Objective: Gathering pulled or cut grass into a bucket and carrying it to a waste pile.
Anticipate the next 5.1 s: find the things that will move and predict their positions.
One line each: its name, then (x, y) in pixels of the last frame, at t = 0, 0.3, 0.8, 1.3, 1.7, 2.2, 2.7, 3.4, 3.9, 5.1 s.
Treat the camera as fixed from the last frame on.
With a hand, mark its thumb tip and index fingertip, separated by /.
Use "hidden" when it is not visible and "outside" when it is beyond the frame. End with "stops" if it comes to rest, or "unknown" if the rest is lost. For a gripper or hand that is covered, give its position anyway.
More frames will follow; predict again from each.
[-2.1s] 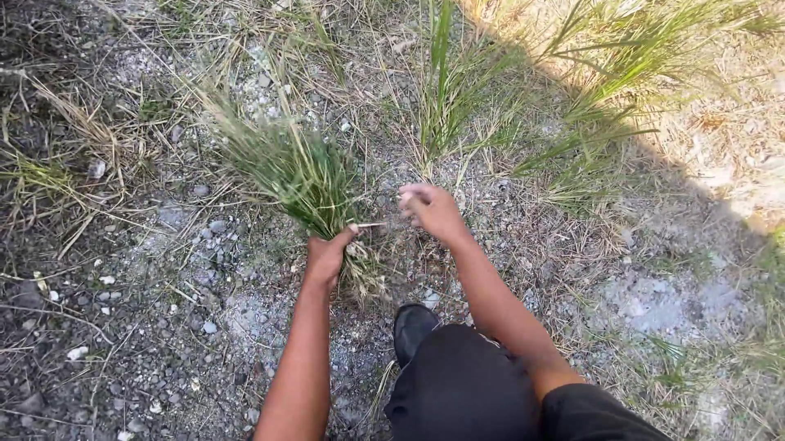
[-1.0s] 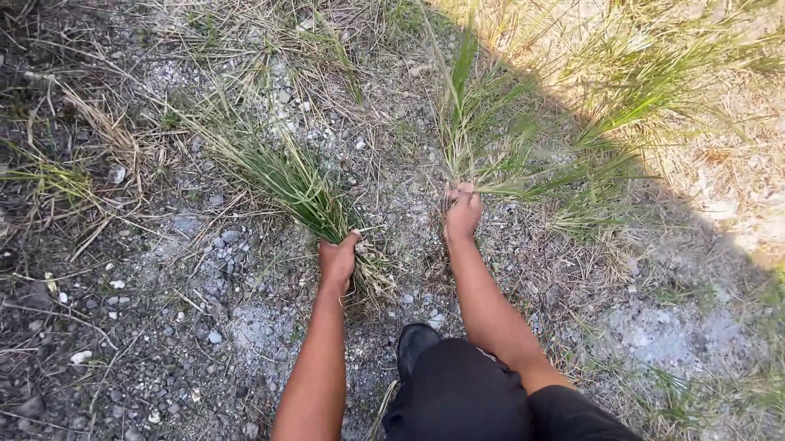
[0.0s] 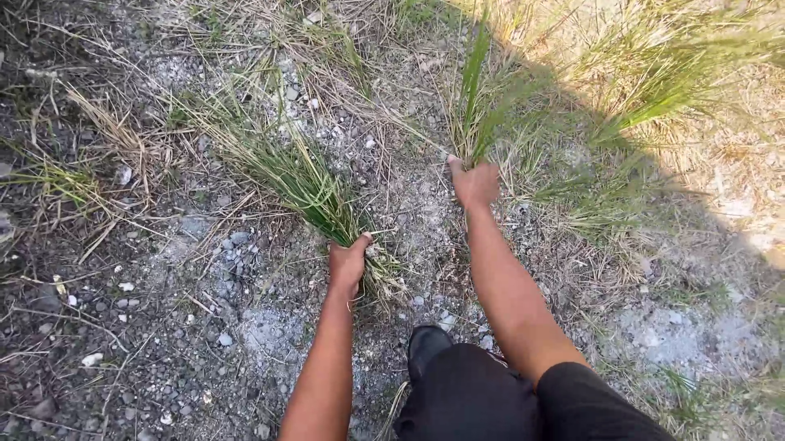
large bundle of green grass: (314, 202) (317, 200) (315, 197) (318, 198) (317, 197) (328, 186) (397, 128) (406, 114) (420, 98) (396, 96)
tall leafy grass clump: (478, 120) (453, 120) (444, 145) (522, 144) (528, 146) (540, 137) (426, 135) hidden hidden hidden
left hand: (368, 236)/(358, 230) (369, 237)/(356, 231) (370, 235)/(362, 227) (371, 234)/(356, 230) (367, 236)/(358, 226) (378, 230)/(370, 223) (430, 180)/(415, 174) (439, 157)/(437, 160) (442, 140)/(437, 144) (414, 133)/(410, 127)
right hand: (451, 160)/(474, 165) (448, 155)/(469, 151) (441, 164)/(458, 144) (483, 133)/(476, 142) (487, 156)/(481, 163) (504, 152)/(492, 168) (429, 185)/(429, 178) (436, 187)/(437, 171) (441, 189)/(441, 170) (419, 196)/(418, 193)

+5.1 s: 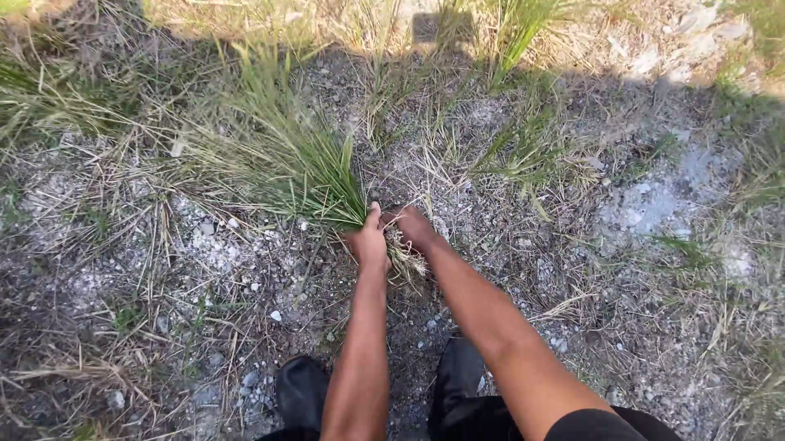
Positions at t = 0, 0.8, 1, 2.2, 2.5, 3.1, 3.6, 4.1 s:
large bundle of green grass: (329, 184) (316, 164) (313, 161) (318, 164) (317, 162) (336, 142) (219, 113) (244, 190)
left hand: (369, 216)/(362, 210) (362, 193)/(359, 192) (360, 190)/(356, 188) (365, 189)/(364, 188) (366, 189)/(360, 187) (373, 176)/(366, 175) (289, 128)/(278, 124) (307, 188)/(300, 193)
right hand: (397, 237)/(394, 234) (428, 222)/(429, 206) (465, 228)/(467, 209) (430, 258)/(422, 251) (422, 244)/(425, 245) (422, 256)/(427, 239) (419, 183)/(418, 176) (465, 173)/(473, 167)

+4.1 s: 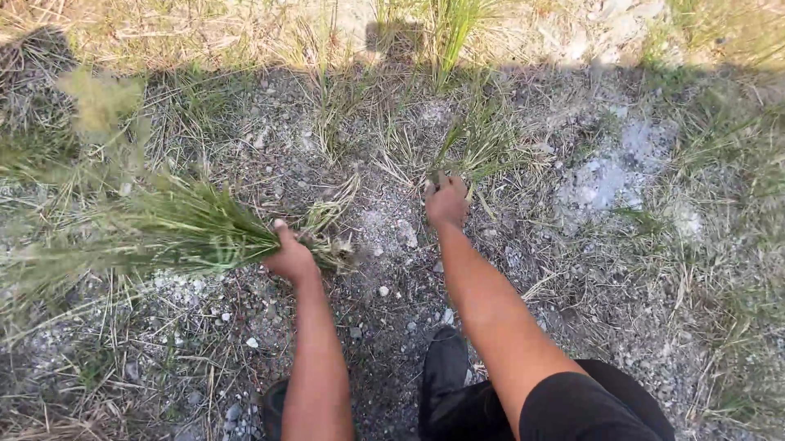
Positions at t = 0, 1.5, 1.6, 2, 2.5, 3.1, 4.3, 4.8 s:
large bundle of green grass: (208, 233) (307, 181) (307, 179) (305, 177) (301, 157) (293, 164) (234, 190) (231, 191)
small green grass tuft: (472, 145) (489, 153) (486, 140) (476, 116) (486, 143) (441, 150) hidden hidden
thin pale grass tuft: (399, 162) (399, 162) (399, 162) (399, 162) (399, 162) (399, 162) (399, 162) (436, 122)
left hand: (273, 220)/(268, 226) (333, 237)/(308, 236) (333, 234)/(307, 233) (333, 235)/(286, 226) (332, 226)/(297, 214) (344, 202)/(332, 201) (293, 211)/(297, 217) (292, 209)/(293, 215)
right hand: (430, 182)/(437, 175) (466, 174)/(483, 180) (457, 168)/(475, 172) (458, 140)/(463, 143) (454, 166)/(438, 175) (407, 158)/(395, 168) (394, 154)/(406, 136) (418, 128)/(411, 135)

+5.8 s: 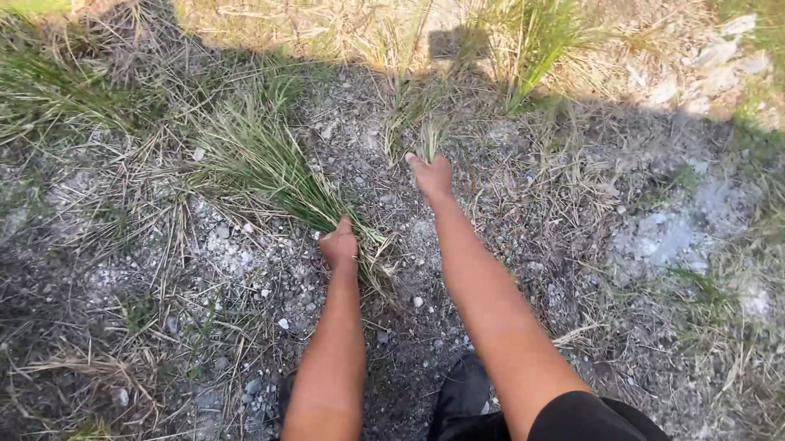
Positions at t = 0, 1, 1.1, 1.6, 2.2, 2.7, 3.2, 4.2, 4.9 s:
large bundle of green grass: (292, 181) (294, 180) (294, 183) (311, 135) (277, 143) (224, 176) outside outside outside
thin pale grass tuft: (430, 137) (429, 117) (434, 135) (354, 137) hidden hidden hidden hidden hidden
left hand: (344, 214)/(337, 218) (348, 213)/(337, 230) (351, 215)/(344, 229) (356, 175)/(347, 184) (340, 178)/(321, 185) (297, 191)/(284, 191) outside outside outside
right hand: (409, 153)/(417, 153) (412, 134)/(404, 147) (418, 150)/(410, 165) (343, 173)/(358, 144) (340, 192)/(330, 167) (309, 197)/(296, 187) outside outside outside

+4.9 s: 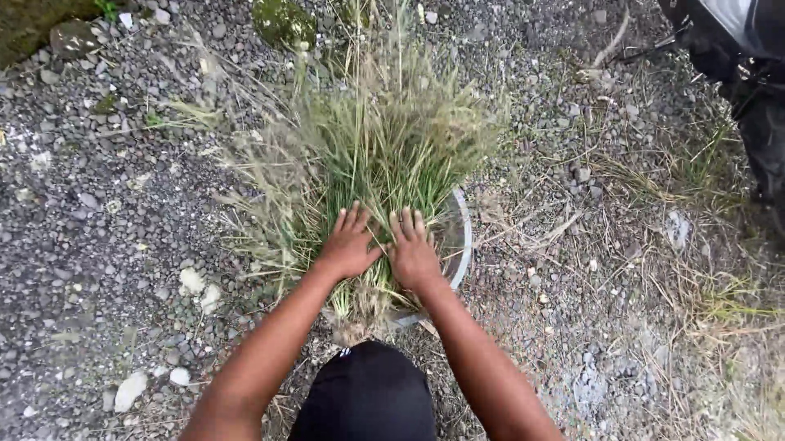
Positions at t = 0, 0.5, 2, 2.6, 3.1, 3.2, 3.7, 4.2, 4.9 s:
large bundle of green grass: (378, 190) (375, 213) (382, 160) (382, 160) (480, 257) (529, 268) (704, 372) outside outside
gray bucket: (390, 247) (390, 247) (390, 247) (372, 264) (449, 281) (484, 290) (581, 357) outside outside
left hand: (383, 249)/(381, 220) (373, 262)/(366, 232) (316, 200)/(377, 155) (277, 245)/(254, 249) (367, 242)/(351, 232) (408, 237)/(388, 223) (572, 272)/(563, 278) outside outside
right hand: (391, 243)/(397, 206) (389, 264)/(403, 227) (412, 210)/(408, 166) (460, 223)/(467, 209) (539, 257)/(546, 241) (570, 282)/(575, 267) outside outside outside

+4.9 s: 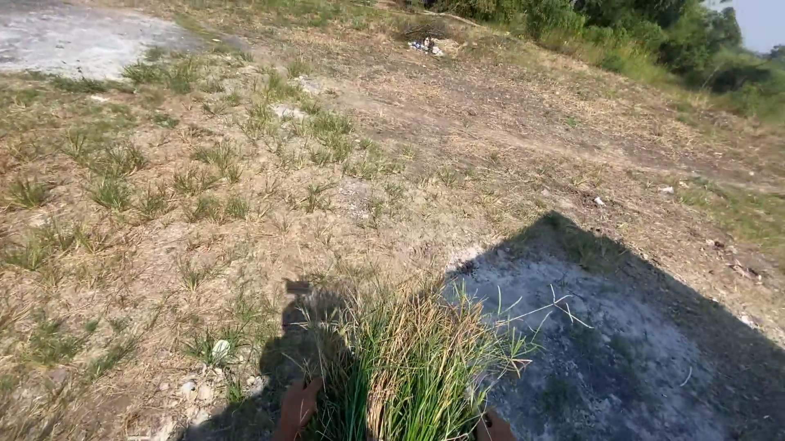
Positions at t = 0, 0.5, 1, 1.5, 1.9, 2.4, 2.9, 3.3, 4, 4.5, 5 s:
large bundle of green grass: (402, 374) (455, 290) (441, 260) (443, 224) (453, 208) (462, 209) (467, 205) (463, 198) (463, 196) (453, 190) (481, 187)
gray bucket: (395, 416) (447, 335) (428, 310) (436, 268) (446, 252) (446, 253) (459, 252) (448, 244) (455, 245) (437, 239) (467, 234)
left hand: (323, 367)/(323, 365) (388, 274)/(384, 269) (366, 265)/(364, 266) (386, 223)/(375, 223) (396, 212)/(396, 215) (391, 223)/(390, 228) (405, 214)/(406, 222) (389, 227)/(391, 223) (401, 220)/(399, 232) (391, 222)/(388, 226) (417, 210)/(413, 213)
right hand: (473, 405)/(482, 399) (518, 323)/(516, 325) (495, 287)/(489, 290) (501, 262)/(499, 266) (507, 241)/(504, 244) (510, 245)/(508, 251) (522, 241)/(517, 246) (511, 227)/(510, 233) (520, 222)/(516, 227) (499, 215)/(498, 218) (530, 220)/(529, 225)

